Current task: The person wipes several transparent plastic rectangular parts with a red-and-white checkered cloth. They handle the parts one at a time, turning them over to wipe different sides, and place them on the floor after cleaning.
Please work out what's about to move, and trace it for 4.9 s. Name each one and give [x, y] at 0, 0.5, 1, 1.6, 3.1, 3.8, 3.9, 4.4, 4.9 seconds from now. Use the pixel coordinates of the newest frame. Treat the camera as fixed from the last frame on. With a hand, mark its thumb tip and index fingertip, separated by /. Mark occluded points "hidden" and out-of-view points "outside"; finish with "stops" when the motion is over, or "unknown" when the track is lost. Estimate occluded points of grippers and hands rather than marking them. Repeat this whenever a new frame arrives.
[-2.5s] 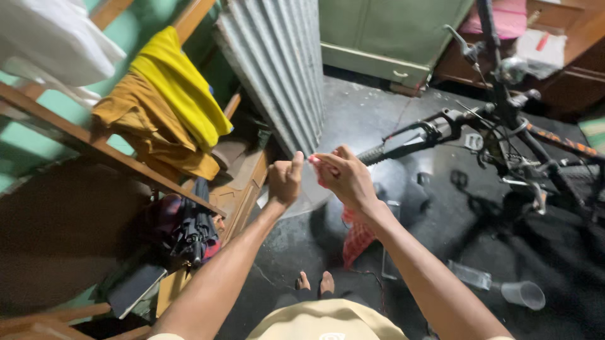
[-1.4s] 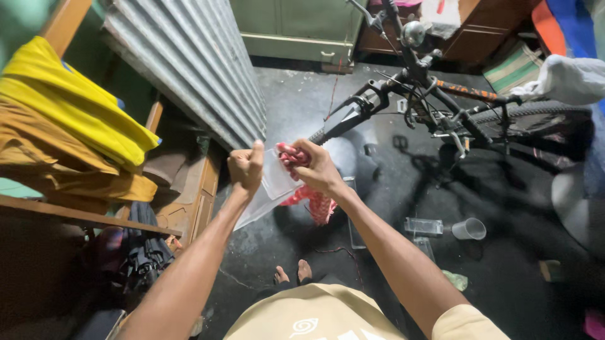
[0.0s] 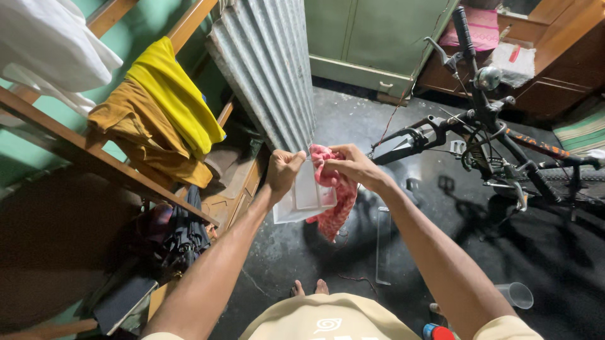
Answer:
long transparent plastic tray: [304, 194] [302, 199] [297, 170] [302, 188] [301, 161] [296, 152] [298, 149] [316, 149] [270, 155]
red-and-white checkered cloth: [334, 196] [333, 198] [346, 183] [327, 200] [320, 176] [318, 208] [311, 202] [308, 203] [302, 200]
left hand: [303, 154]/[290, 176] [307, 160]/[288, 180] [286, 137]/[278, 162] [304, 151]/[286, 177] [275, 121]/[281, 156] [242, 133]/[256, 131] [233, 136]/[247, 132] [227, 144]/[242, 137] [228, 134]/[245, 164]
right hand: [324, 164]/[316, 161] [321, 167]/[321, 171] [358, 139]/[348, 135] [323, 167]/[313, 154] [328, 155]/[330, 149] [303, 144]/[304, 135] [311, 150]/[310, 142] [288, 152]/[274, 138] [289, 148]/[309, 141]

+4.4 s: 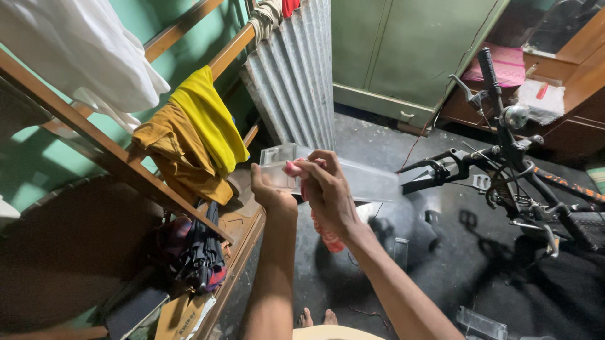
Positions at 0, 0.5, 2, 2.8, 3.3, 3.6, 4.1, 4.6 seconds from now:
long transparent plastic tray: [336, 177] [291, 180] [306, 174] [300, 175] [293, 165] [297, 160] [289, 165] [288, 167]
red-and-white checkered cloth: [326, 231] [320, 228] [365, 217] [334, 221] [373, 194] [354, 206] [344, 234] [336, 199]
left hand: [251, 167]/[265, 160] [253, 159]/[267, 188] [222, 189]/[233, 161] [217, 186]/[231, 163] [211, 175]/[231, 155] [228, 164]/[239, 147] [210, 177]/[225, 159] [217, 163]/[231, 149]
right hand: [309, 180]/[297, 166] [310, 175]/[330, 170] [384, 167]/[384, 157] [361, 170]/[357, 162] [371, 150]/[370, 142] [310, 165]/[304, 159] [369, 194]/[360, 183] [283, 190]/[280, 178]

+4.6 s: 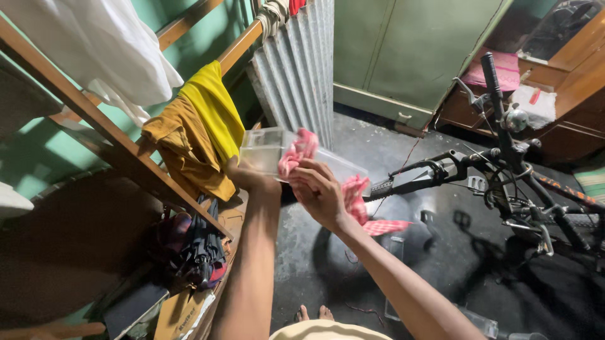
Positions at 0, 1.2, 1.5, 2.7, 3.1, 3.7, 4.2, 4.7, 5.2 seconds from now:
long transparent plastic tray: [298, 161] [285, 163] [299, 166] [317, 183] [315, 182] [345, 183] [350, 178] [345, 147] [342, 135]
red-and-white checkered cloth: [350, 194] [341, 222] [340, 207] [329, 229] [367, 211] [394, 137] [376, 157] [325, 182] [305, 228]
left hand: [227, 156]/[240, 142] [260, 134]/[264, 155] [272, 131]/[272, 157] [301, 181]/[324, 188] [291, 201]/[303, 184] [325, 194]/[333, 171] [325, 190]/[333, 172] [320, 166]/[326, 161] [309, 163]/[316, 131]
right hand: [296, 183]/[294, 171] [340, 183]/[332, 175] [352, 170]/[345, 154] [332, 234]/[321, 220] [391, 161]/[387, 148] [368, 139]/[376, 125] [369, 137]/[379, 123] [316, 194]/[314, 176] [291, 217]/[278, 202]

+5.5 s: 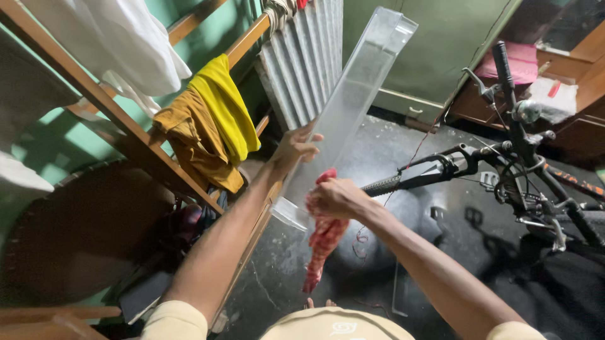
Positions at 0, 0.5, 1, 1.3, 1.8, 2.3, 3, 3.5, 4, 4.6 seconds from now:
long transparent plastic tray: [342, 118] [340, 111] [323, 124] [326, 126] [335, 153] [356, 120] [297, 105] [292, 107] [285, 102] [283, 105]
red-and-white checkered cloth: [324, 236] [333, 128] [298, 190] [331, 213] [353, 161] [302, 233] [303, 218] [345, 210] [296, 220] [346, 207]
left hand: [314, 151]/[318, 113] [320, 133]/[329, 119] [308, 138]/[302, 119] [306, 134]/[316, 142] [315, 162]/[320, 162] [317, 155]/[323, 120] [281, 142]/[273, 108] [281, 159]/[270, 116] [279, 158]/[263, 115] [278, 151]/[268, 111]
right hand: [316, 209]/[319, 208] [320, 154]/[321, 136] [291, 204]/[290, 188] [335, 157]/[318, 149] [335, 170]/[326, 162] [299, 219]/[293, 207] [294, 199]/[289, 195] [325, 169]/[317, 167] [305, 202]/[297, 193] [351, 181]/[346, 170]

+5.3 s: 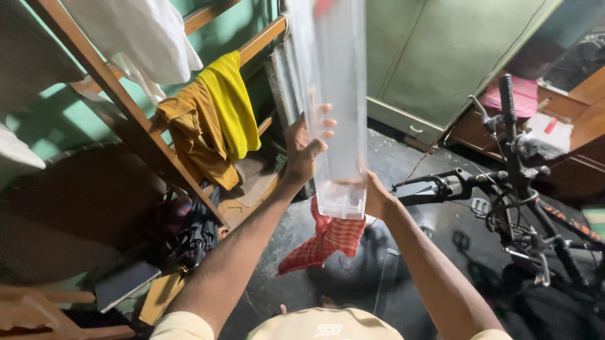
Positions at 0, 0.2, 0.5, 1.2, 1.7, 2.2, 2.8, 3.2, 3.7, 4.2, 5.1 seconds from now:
long transparent plastic tray: [337, 109] [367, 111] [379, 111] [361, 99] [311, 112] [320, 135] [341, 156] [359, 191] [339, 153] [343, 160] [343, 185]
red-and-white checkered cloth: [329, 238] [343, 231] [362, 232] [373, 155] [353, 220] [340, 234] [331, 226] [381, 189] [342, 199] [325, 238] [373, 179]
left hand: [323, 139]/[320, 100] [347, 145]/[354, 105] [357, 151]/[364, 109] [341, 135]/[334, 95] [303, 129]/[297, 120] [304, 140]/[305, 139] [327, 154]/[332, 156] [345, 170]/[351, 175] [317, 140]/[324, 144] [332, 152]/[327, 155] [338, 186]/[341, 163]
right hand: [350, 165]/[333, 172] [365, 153]/[344, 180] [366, 161]/[350, 185] [346, 175]/[337, 164] [336, 182]/[330, 178] [326, 213]/[319, 203] [336, 169]/[336, 166] [396, 129]/[398, 120] [313, 201]/[313, 194] [316, 210]/[311, 202] [372, 166]/[364, 159]

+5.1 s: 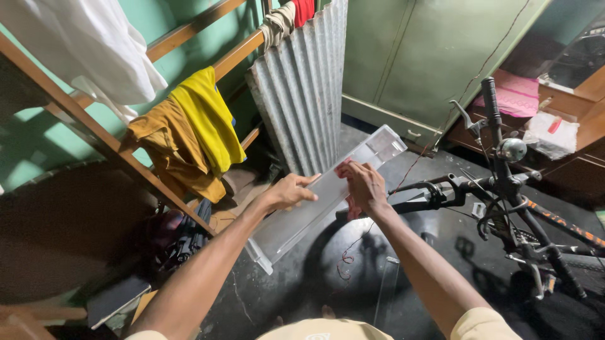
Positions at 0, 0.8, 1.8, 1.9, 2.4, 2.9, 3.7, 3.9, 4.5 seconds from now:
long transparent plastic tray: [321, 196] [307, 172] [296, 212] [300, 218] [292, 206] [273, 199] [285, 198] [280, 199] [288, 200]
red-and-white checkered cloth: [352, 189] [380, 223] [346, 196] [342, 194] [327, 194] [320, 216] [328, 190] [320, 213] [349, 194]
left hand: [315, 199]/[319, 174] [292, 175]/[295, 149] [278, 214]/[289, 192] [282, 218]/[295, 194] [274, 210]/[284, 189] [267, 213]/[285, 186] [270, 209]/[276, 203] [270, 216]/[286, 192] [259, 234]/[276, 196]
right hand: [350, 176]/[341, 169] [393, 192]/[394, 178] [356, 162]/[356, 155] [352, 154]/[354, 143] [303, 170]/[303, 166] [310, 152]/[310, 153] [292, 181]/[284, 168] [325, 167]/[317, 154] [349, 183]/[347, 147]

